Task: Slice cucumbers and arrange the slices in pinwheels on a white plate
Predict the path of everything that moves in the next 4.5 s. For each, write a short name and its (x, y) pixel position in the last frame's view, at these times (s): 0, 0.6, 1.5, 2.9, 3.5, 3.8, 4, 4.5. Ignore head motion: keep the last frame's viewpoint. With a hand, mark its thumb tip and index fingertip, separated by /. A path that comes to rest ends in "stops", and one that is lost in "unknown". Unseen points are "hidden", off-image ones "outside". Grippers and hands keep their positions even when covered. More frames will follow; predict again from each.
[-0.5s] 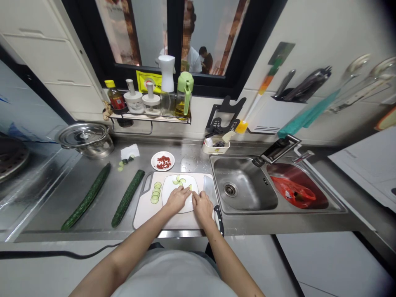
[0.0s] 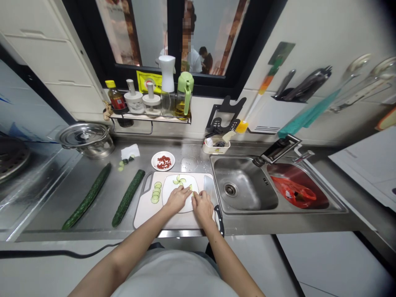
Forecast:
thin round cucumber slice: (155, 200) (155, 200) (155, 200) (155, 200) (155, 198) (157, 196) (162, 194) (172, 195)
left hand: (186, 195)/(192, 191) (187, 195)/(192, 192) (188, 195)/(192, 194) (151, 201)/(147, 196) (153, 200)/(152, 199) (158, 194)/(155, 195) (161, 193)/(158, 193) (172, 191)/(169, 190)
right hand: (194, 197)/(194, 193) (194, 197)/(193, 193) (195, 197)/(193, 194) (205, 193)/(202, 191) (203, 196)/(200, 194) (198, 194)/(195, 190) (190, 192)/(187, 187) (175, 191)/(173, 193)

